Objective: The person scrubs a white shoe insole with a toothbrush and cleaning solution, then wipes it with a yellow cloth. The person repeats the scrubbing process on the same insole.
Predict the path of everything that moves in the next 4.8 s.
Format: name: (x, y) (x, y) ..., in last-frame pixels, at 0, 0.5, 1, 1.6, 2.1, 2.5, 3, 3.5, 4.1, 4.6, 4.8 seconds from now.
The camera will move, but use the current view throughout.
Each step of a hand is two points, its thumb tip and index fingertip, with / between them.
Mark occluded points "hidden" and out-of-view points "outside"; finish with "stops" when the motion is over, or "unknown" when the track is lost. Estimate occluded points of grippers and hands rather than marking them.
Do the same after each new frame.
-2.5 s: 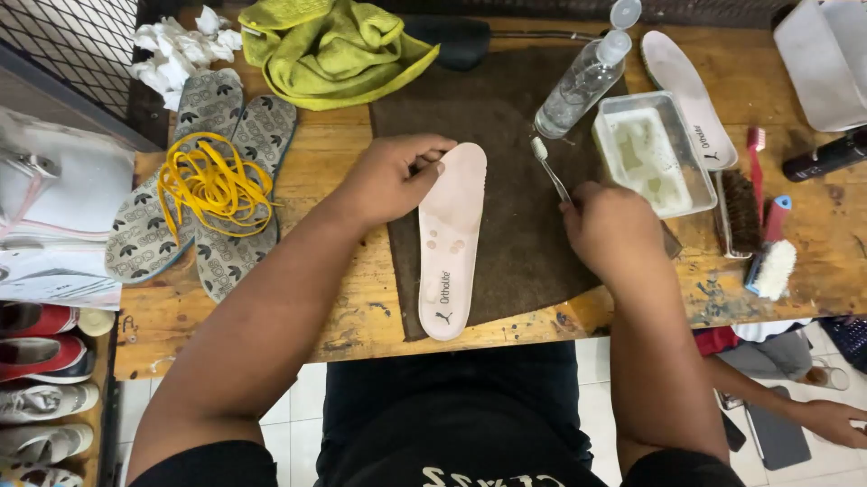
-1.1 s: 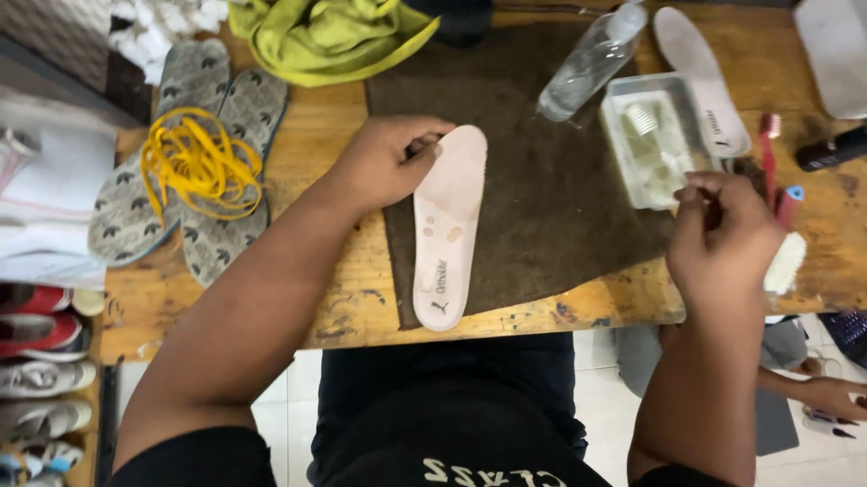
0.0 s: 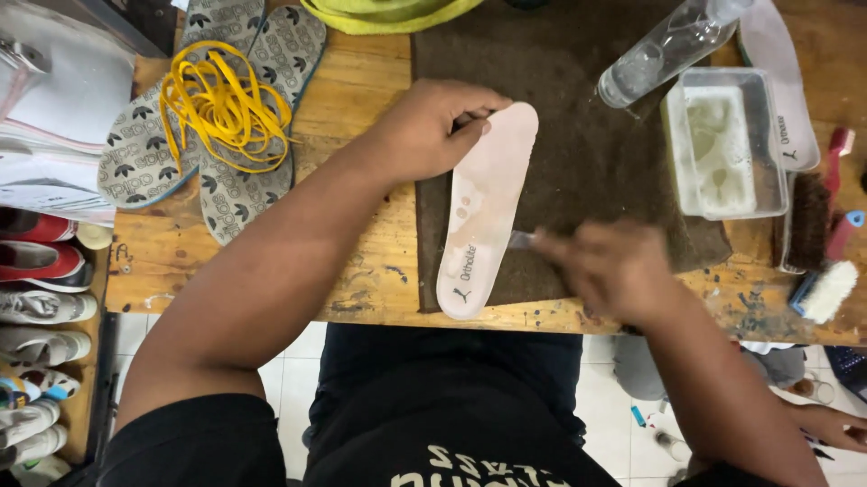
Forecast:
clear toothbrush with white bristles: (519, 239) (532, 201) (518, 238) (522, 238) (719, 164) (731, 176) (504, 241) (513, 205) (496, 225) (506, 187) (503, 181)
right hand: (573, 248)/(536, 241) (579, 220)/(555, 202) (582, 244)/(538, 237) (576, 242)/(543, 239) (743, 205)/(736, 180) (762, 211)/(745, 185) (559, 254)/(530, 239) (562, 218)/(531, 202) (543, 233)/(506, 222) (549, 200)/(518, 183) (556, 193)/(523, 177)

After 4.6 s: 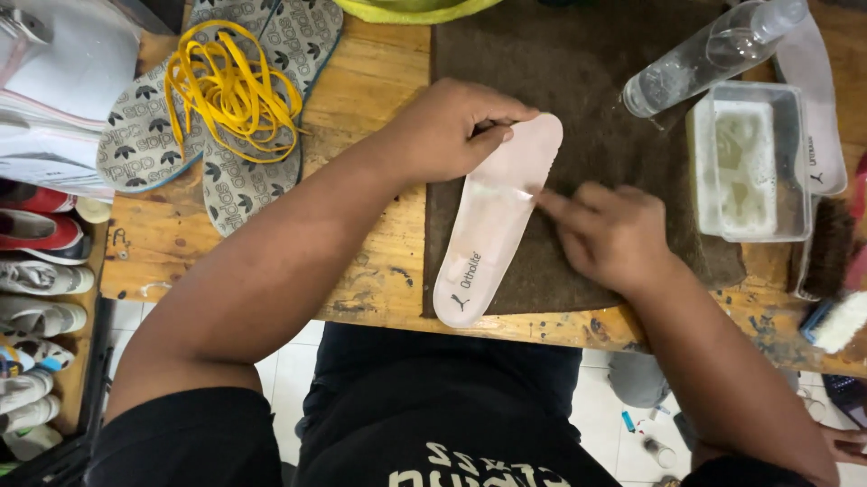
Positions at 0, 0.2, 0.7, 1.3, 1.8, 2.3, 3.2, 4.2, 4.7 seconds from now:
clear toothbrush with white bristles: (520, 193) (517, 187) (485, 230) (483, 223) (512, 194) (505, 221) (498, 239) (473, 241) (508, 188)
right hand: (564, 210)/(533, 191) (570, 204)/(539, 185) (542, 235)/(507, 226) (540, 230)/(509, 218) (561, 213)/(527, 190) (552, 232)/(515, 217) (542, 253)/(507, 237) (523, 250)/(495, 236) (559, 206)/(528, 186)

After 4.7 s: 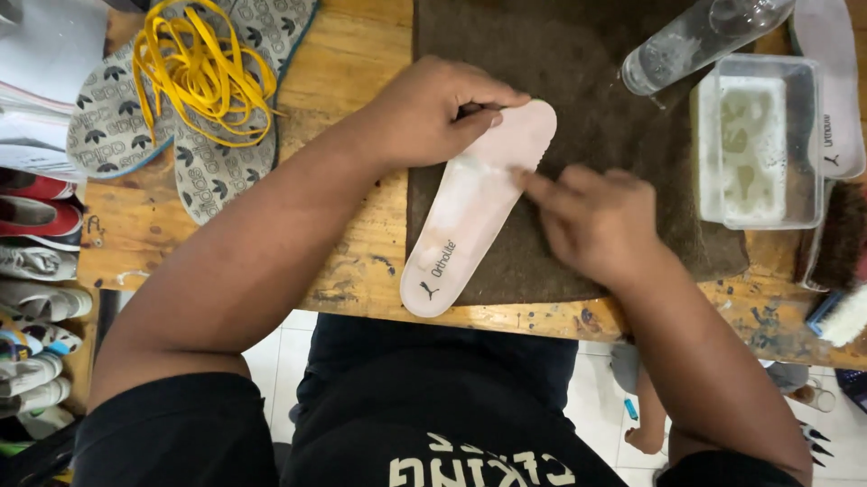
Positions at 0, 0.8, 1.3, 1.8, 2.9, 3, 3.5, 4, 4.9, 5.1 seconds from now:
clear toothbrush with white bristles: (497, 172) (492, 177) (482, 197) (493, 190) (508, 204) (496, 219) (491, 215) (774, 152) (504, 234) (484, 248)
right hand: (551, 191)/(517, 170) (549, 206)/(508, 177) (535, 211)/(499, 193) (543, 213)/(503, 186) (551, 221)/(521, 212) (556, 232)/(505, 213) (539, 224)/(502, 214) (807, 202)/(798, 169) (563, 255)/(530, 234) (538, 264)/(509, 246)

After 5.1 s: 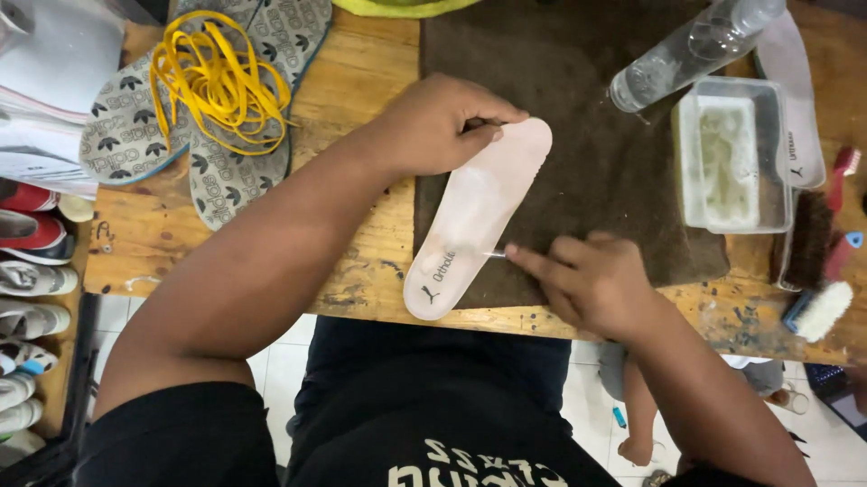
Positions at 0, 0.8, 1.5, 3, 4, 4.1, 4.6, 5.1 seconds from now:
clear toothbrush with white bristles: (488, 253) (492, 245) (519, 231) (494, 230) (601, 184) (697, 179) (747, 187) (740, 173)
right hand: (539, 267)/(511, 251) (543, 254)/(514, 242) (554, 243)/(540, 232) (544, 242)/(501, 227) (639, 220)/(626, 201) (734, 221)/(711, 202) (773, 223)/(765, 196) (763, 227)/(750, 189)

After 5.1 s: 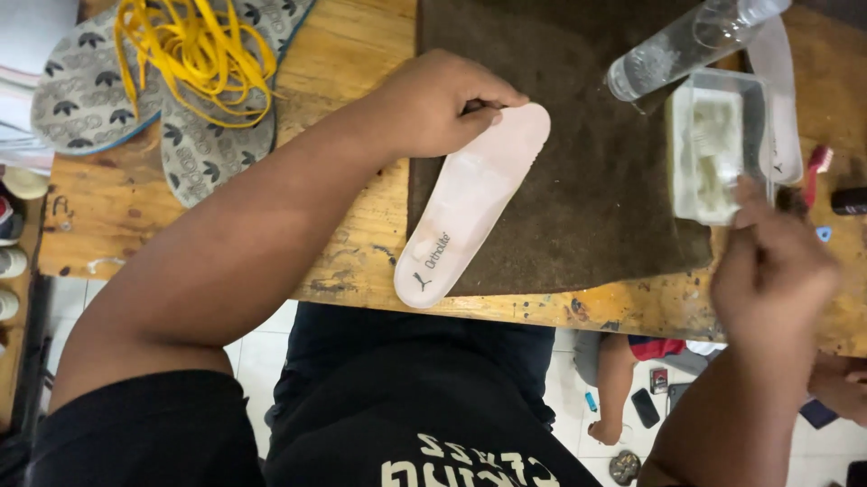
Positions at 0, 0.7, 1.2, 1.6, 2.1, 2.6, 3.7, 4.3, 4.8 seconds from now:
clear toothbrush with white bristles: (730, 168) (500, 185) (468, 230) (471, 227) (498, 190) (471, 228) (482, 202) (473, 193) (502, 191)
right hand: (749, 222)/(739, 184) (553, 220)/(511, 189) (513, 246)/(483, 231) (522, 243)/(487, 224) (550, 216)/(510, 193) (518, 251)/(483, 230) (530, 228)/(493, 209) (530, 213)/(491, 199) (557, 220)/(526, 190)

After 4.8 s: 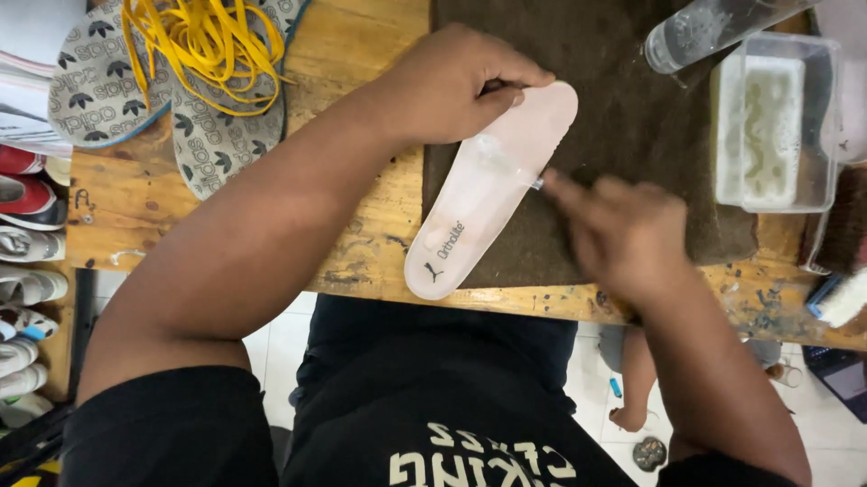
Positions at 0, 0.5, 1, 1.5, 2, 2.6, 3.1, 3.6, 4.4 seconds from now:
clear toothbrush with white bristles: (523, 176) (494, 238) (548, 180) (511, 235) (531, 207) (506, 203) (522, 167) (477, 216) (472, 210)
right hand: (582, 207)/(549, 175) (553, 249)/(521, 235) (610, 212)/(577, 179) (568, 249)/(538, 235) (597, 221)/(557, 208) (566, 217)/(523, 206) (591, 198)/(537, 172) (535, 225)/(503, 212) (530, 222)/(498, 206)

